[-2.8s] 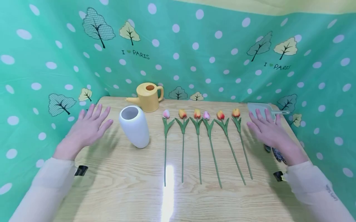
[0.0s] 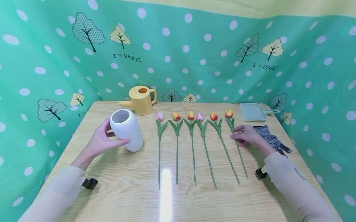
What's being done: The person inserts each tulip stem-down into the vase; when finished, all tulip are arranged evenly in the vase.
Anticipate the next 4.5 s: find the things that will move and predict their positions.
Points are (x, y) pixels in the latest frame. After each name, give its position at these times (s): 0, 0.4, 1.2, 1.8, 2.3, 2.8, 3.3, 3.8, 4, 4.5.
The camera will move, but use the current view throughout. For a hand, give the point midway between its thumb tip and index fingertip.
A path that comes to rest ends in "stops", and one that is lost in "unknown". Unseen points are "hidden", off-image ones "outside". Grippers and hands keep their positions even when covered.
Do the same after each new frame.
orange-yellow tulip: (235, 137) (235, 136) (239, 133) (234, 127) (226, 121) (220, 114) (213, 112) (207, 111) (207, 111) (198, 104)
right hand: (231, 134) (232, 134) (237, 129) (234, 126) (226, 122) (220, 115) (211, 114) (205, 112) (203, 111) (198, 104)

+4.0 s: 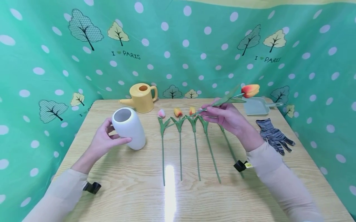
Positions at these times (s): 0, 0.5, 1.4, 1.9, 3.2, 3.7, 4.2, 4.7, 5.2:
orange-yellow tulip: (210, 107) (200, 101) (180, 91) (171, 91) (130, 86) (119, 92) (111, 99) (108, 103) (107, 108)
right hand: (205, 108) (200, 101) (173, 92) (163, 93) (124, 95) (119, 101) (116, 107) stops

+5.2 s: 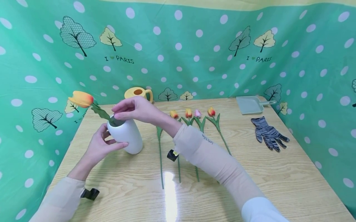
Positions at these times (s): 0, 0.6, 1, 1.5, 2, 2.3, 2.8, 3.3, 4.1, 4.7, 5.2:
right hand: (111, 114) (119, 111) (149, 108) (194, 109) (221, 121) (224, 129) (221, 133) (219, 134) (220, 134) (221, 133) (223, 132)

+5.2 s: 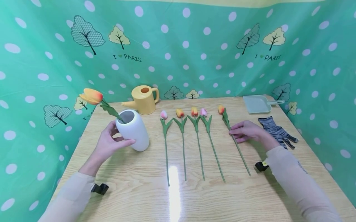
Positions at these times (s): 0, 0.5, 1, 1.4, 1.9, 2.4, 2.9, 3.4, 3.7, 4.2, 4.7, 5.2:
orange-yellow tulip: (231, 133) (231, 132) (230, 127) (229, 126) (227, 124) (227, 123) (228, 118) (223, 113) (217, 111) (208, 105) (198, 101) (189, 96)
right hand: (229, 132) (231, 131) (229, 129) (228, 128) (226, 127) (225, 126) (225, 120) (219, 114) (214, 112) (205, 106) (192, 101) (182, 97)

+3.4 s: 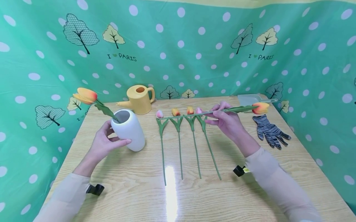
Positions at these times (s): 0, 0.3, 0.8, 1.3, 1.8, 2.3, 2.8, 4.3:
orange-yellow tulip: (218, 112) (212, 109) (204, 104) (193, 100) (185, 95) (174, 92) (160, 89) (124, 89)
right hand: (215, 113) (209, 110) (201, 105) (188, 100) (178, 96) (164, 94) (150, 93) (121, 96)

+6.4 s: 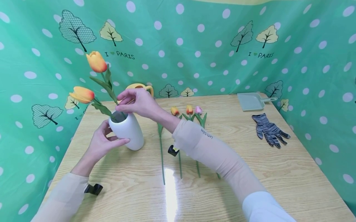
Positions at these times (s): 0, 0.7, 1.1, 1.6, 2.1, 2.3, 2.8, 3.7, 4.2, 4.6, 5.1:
right hand: (113, 104) (114, 103) (125, 96) (161, 92) (190, 103) (197, 110) (205, 123) (205, 131) (203, 132) stops

